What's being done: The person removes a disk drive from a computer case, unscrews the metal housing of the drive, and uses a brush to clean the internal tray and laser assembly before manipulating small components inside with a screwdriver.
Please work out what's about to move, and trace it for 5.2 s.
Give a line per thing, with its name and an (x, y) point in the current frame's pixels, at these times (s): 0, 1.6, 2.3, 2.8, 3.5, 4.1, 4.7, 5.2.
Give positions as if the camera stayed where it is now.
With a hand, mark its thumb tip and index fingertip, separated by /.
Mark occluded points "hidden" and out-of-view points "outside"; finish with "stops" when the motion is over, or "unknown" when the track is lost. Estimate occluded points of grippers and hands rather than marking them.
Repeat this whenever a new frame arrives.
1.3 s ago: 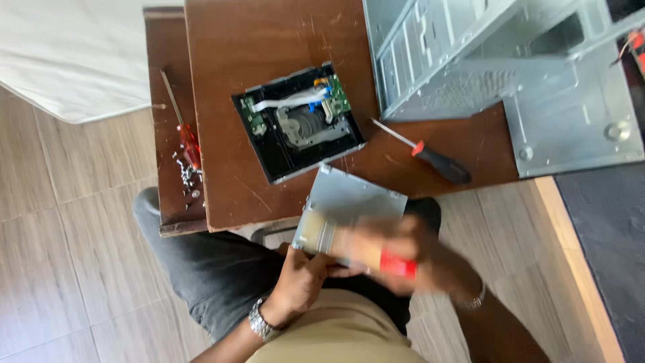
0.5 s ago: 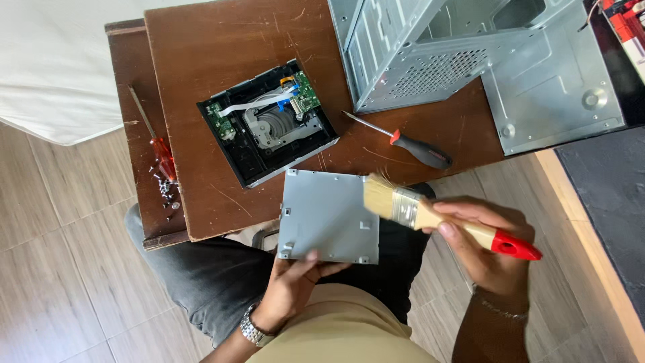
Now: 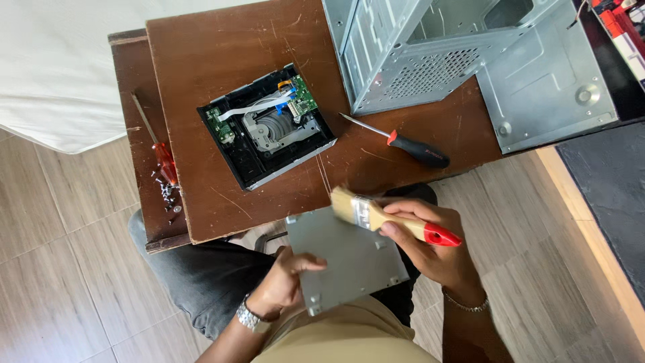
gray metal drive cover plate: (346, 256) (298, 221) (295, 211) (311, 219) (315, 238) (326, 251) (374, 223) (198, 242)
wooden paintbrush with red tip: (391, 219) (362, 261) (389, 227) (375, 247) (405, 223) (417, 254) (441, 254) (327, 166)
left hand: (322, 261)/(324, 267) (295, 266)/(277, 277) (287, 266)/(289, 282) (286, 243)/(277, 197) (264, 264)/(279, 216) (262, 239)/(271, 232) (324, 255)/(312, 227) (158, 272)/(156, 283)
right hand: (384, 227)/(383, 215) (348, 250)/(346, 248) (377, 241)/(363, 246) (345, 257)/(346, 250) (382, 212)/(383, 215) (381, 254)/(393, 265) (407, 245)/(416, 250) (319, 171)/(300, 143)

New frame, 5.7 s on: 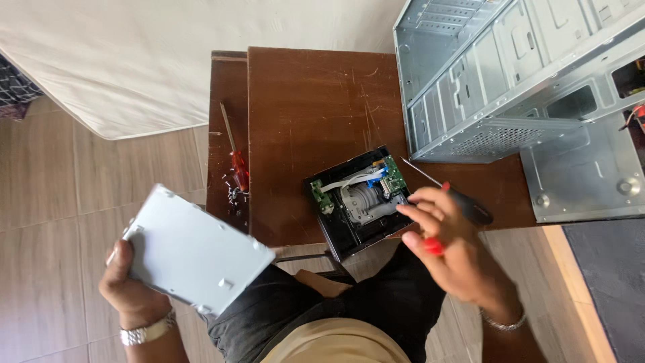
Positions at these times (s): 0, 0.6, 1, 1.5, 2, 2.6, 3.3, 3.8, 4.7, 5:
gray metal drive cover plate: (192, 252) (210, 242) (218, 235) (226, 244) (231, 246) (234, 245) (236, 250) (224, 223) (284, 130) (288, 132)
wooden paintbrush with red tip: (435, 243) (285, 85) (258, 17) (210, 81) (206, 72) (193, 25) (213, 52) (476, 273) (452, 332) (477, 314)
left hand: (125, 245)/(136, 247) (164, 210)/(195, 236) (200, 185)/(222, 197) (201, 199)/(211, 227) (203, 205)/(227, 221) (208, 203)/(226, 223) (216, 204)/(220, 229) (183, 179)/(210, 158) (271, 98)/(243, 96) (371, 281)/(340, 188)
right hand: (408, 232)/(402, 204) (273, 89)/(280, 92) (236, 34)/(244, 32) (213, 98)/(207, 97) (202, 93)/(212, 92) (197, 37)/(214, 45) (203, 56)/(205, 48) (464, 265)/(461, 258) (432, 322)/(441, 311) (455, 301)/(474, 297)

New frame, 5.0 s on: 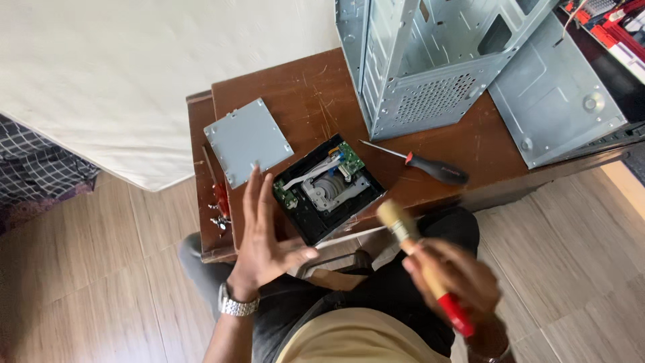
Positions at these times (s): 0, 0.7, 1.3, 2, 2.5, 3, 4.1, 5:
wooden paintbrush with red tip: (425, 265) (472, 139) (465, 138) stops
left hand: (318, 252)/(271, 174) (339, 263)/(277, 177) (358, 253)/(296, 196) stops
right hand: (408, 258)/(419, 249) (436, 159)/(474, 132) (343, 173)/(354, 173) (343, 174)/(354, 174) (341, 180)/(355, 179) (333, 189)/(344, 190) (330, 194)/(342, 193) (339, 175)/(350, 172)

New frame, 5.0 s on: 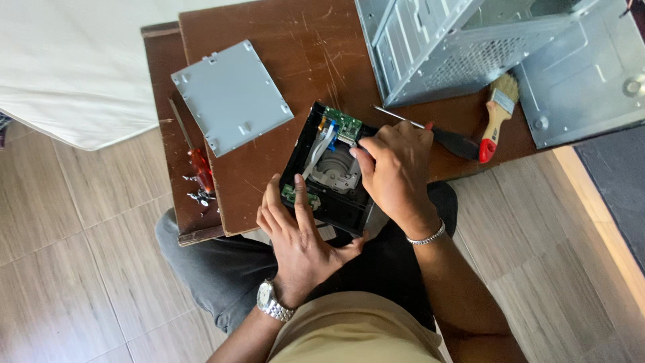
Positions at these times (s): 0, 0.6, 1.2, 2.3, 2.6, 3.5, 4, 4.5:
open black optical disk drive: (333, 168) (332, 170) (331, 168) (327, 178) (328, 180) (322, 177) stops
screwdriver with black and red handle: (432, 130) (432, 130) (432, 130) (436, 133) (433, 134) (408, 150) (364, 177) (341, 180)
left hand: (370, 237)/(298, 175) (368, 235)/(297, 175) (367, 236)/(297, 176) (305, 243)/(292, 171) (310, 241)/(293, 174) (302, 234)/(275, 174) (329, 200)/(332, 190) (322, 190)/(326, 188)
right hand: (351, 151)/(362, 149) (352, 150)/(365, 150) (350, 152)/(363, 152) (439, 156)/(437, 143) (448, 149)/(447, 136) (446, 169)/(479, 143) (383, 174)/(416, 124) (346, 176)/(372, 135)

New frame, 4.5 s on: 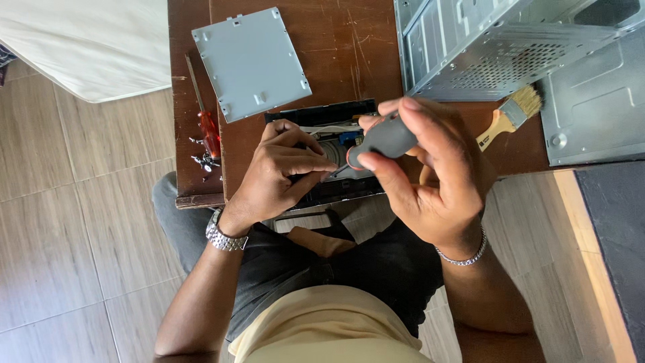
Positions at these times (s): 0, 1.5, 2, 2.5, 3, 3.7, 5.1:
screwdriver with black and red handle: (363, 154) (372, 152) (367, 148) (368, 147) (367, 147) (358, 151) (374, 117)
left hand: (332, 169)/(337, 168) (367, 161)/(361, 137) (367, 159)/(334, 162) (366, 156)/(331, 161) (361, 160)/(349, 155) (371, 164)/(345, 159) (377, 163)/(360, 140)
right hand: (366, 153)/(405, 109) (374, 154)/(355, 112) (370, 154)/(353, 111) (370, 156)/(354, 104) (367, 148)/(357, 108) (352, 176)/(341, 112) (358, 156)/(372, 101)

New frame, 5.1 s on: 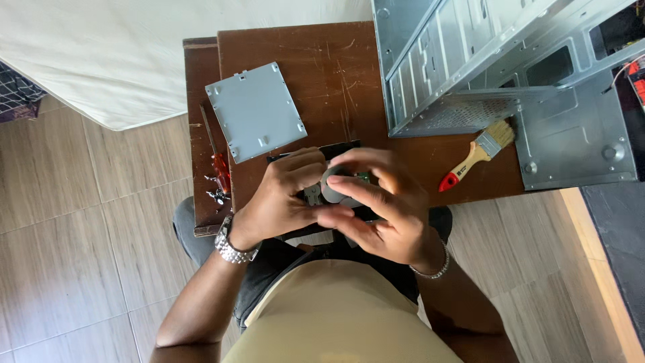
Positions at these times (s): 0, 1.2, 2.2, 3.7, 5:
screwdriver with black and red handle: (338, 187) (326, 194) (325, 192) (333, 176) (394, 206)
left hand: (351, 209)/(338, 190) (276, 249)/(284, 252) (269, 239)/(278, 244) (290, 222)/(288, 218) (308, 194)/(321, 204)
right hand: (329, 213)/(334, 178) (359, 216)/(363, 187) (368, 217)/(368, 183) (375, 191)/(377, 155) (423, 226)/(453, 197)

